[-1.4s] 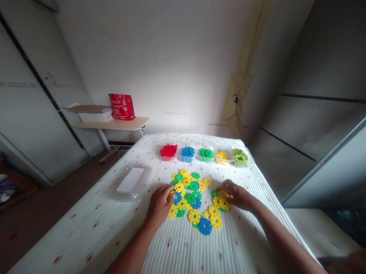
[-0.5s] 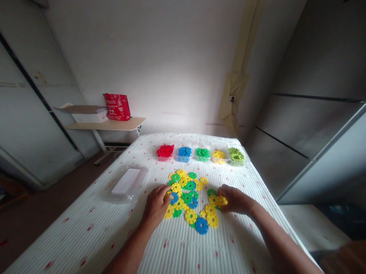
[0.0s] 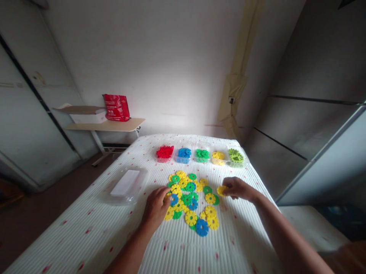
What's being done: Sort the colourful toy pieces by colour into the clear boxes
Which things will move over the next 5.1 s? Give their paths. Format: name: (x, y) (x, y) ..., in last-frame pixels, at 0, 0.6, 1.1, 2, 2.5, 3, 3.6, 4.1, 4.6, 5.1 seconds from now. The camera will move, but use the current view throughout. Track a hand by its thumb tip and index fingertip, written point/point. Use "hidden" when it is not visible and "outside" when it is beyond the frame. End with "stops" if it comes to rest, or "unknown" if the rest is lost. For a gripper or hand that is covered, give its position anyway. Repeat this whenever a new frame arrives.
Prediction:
green flower-shaped disc: (192, 177) (192, 177) (192, 177) (196, 175) (208, 187) (209, 188) (204, 156) hidden hidden hidden
green flower-shaped disc: (208, 190) (208, 190) (208, 190) (208, 190) (208, 190) (206, 192) (202, 157) hidden hidden hidden
left hand: (168, 196)/(171, 190) (168, 196)/(171, 190) (168, 196)/(171, 190) (166, 197)/(172, 191) (166, 196)/(171, 191) (167, 197)/(171, 191) (167, 196)/(171, 191) (163, 198)/(168, 191) (167, 202)/(171, 194) (173, 202)/(172, 193)
right hand: (224, 193)/(226, 192) (225, 165)/(224, 165) (216, 180)/(213, 181) (196, 178)/(193, 174) (210, 189)/(206, 187) (210, 194)/(208, 189) (208, 160)/(208, 157) (218, 183)/(217, 184) stops

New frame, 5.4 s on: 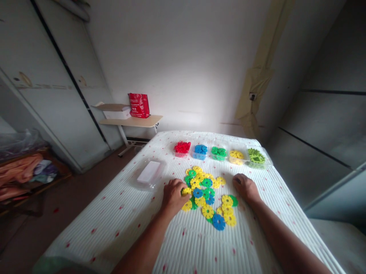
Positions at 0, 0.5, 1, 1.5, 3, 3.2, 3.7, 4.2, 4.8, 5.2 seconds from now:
yellow flower-shaped disc: (186, 191) (186, 187) (200, 171) hidden hidden hidden hidden hidden hidden hidden
green flower-shaped disc: hidden hidden hidden hidden (224, 183) (224, 183) (228, 180) (228, 178) (236, 186) (234, 198)
left hand: (188, 196)/(187, 190) (187, 188)/(187, 187) (204, 172)/(203, 170) (232, 149)/(230, 145) (203, 208)/(207, 192) (199, 202)/(201, 188) (193, 195)/(196, 185) stops
right hand: (236, 181)/(234, 182) (236, 181)/(234, 182) (237, 180)/(235, 181) (244, 175)/(245, 176) (236, 178)/(234, 178) (228, 182)/(226, 177) (228, 183)/(226, 176) (231, 181)/(227, 174) (239, 189)/(233, 183) (241, 208)/(229, 198)

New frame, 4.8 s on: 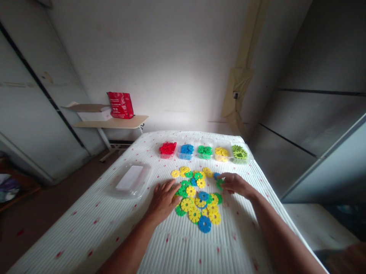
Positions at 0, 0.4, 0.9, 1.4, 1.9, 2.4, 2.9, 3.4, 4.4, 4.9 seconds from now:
green flower-shaped disc: (220, 184) (218, 195) (220, 182) (208, 150) hidden hidden hidden hidden hidden hidden
green flower-shaped disc: (218, 199) (219, 200) (220, 183) (208, 151) hidden hidden hidden hidden hidden hidden
blue flower-shaped disc: (217, 176) (217, 176) (217, 176) (217, 176) (217, 176) (217, 176) (217, 176) (217, 176) (217, 181) (217, 183)
yellow flower-shaped disc: (175, 174) (175, 174) (175, 174) (175, 174) (175, 174) (179, 172) (182, 170) (180, 173) hidden hidden
left hand: (177, 196)/(181, 186) (177, 196)/(181, 186) (177, 196)/(181, 186) (178, 196)/(181, 186) (172, 187)/(176, 181) (184, 174)/(188, 169) (180, 171)/(183, 168) (177, 176)/(182, 172) (175, 188)/(178, 185) (174, 187)/(178, 186)
right hand: (222, 187)/(217, 181) (225, 205)/(214, 196) (225, 187)/(225, 188) (213, 152)/(212, 149) (220, 175)/(218, 178) (219, 175)/(218, 177) (219, 175)/(218, 177) (219, 175)/(218, 177) (215, 177)/(214, 173) (226, 189)/(222, 190)

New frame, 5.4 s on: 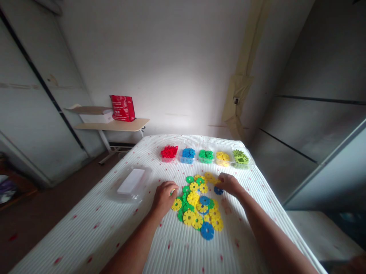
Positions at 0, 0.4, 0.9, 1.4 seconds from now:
yellow flower-shaped disc: (208, 176) (208, 176) (209, 173) (222, 162)
right hand: (219, 185)/(219, 183) (215, 174)/(214, 171) (211, 175)/(211, 175) (221, 163)/(219, 160)

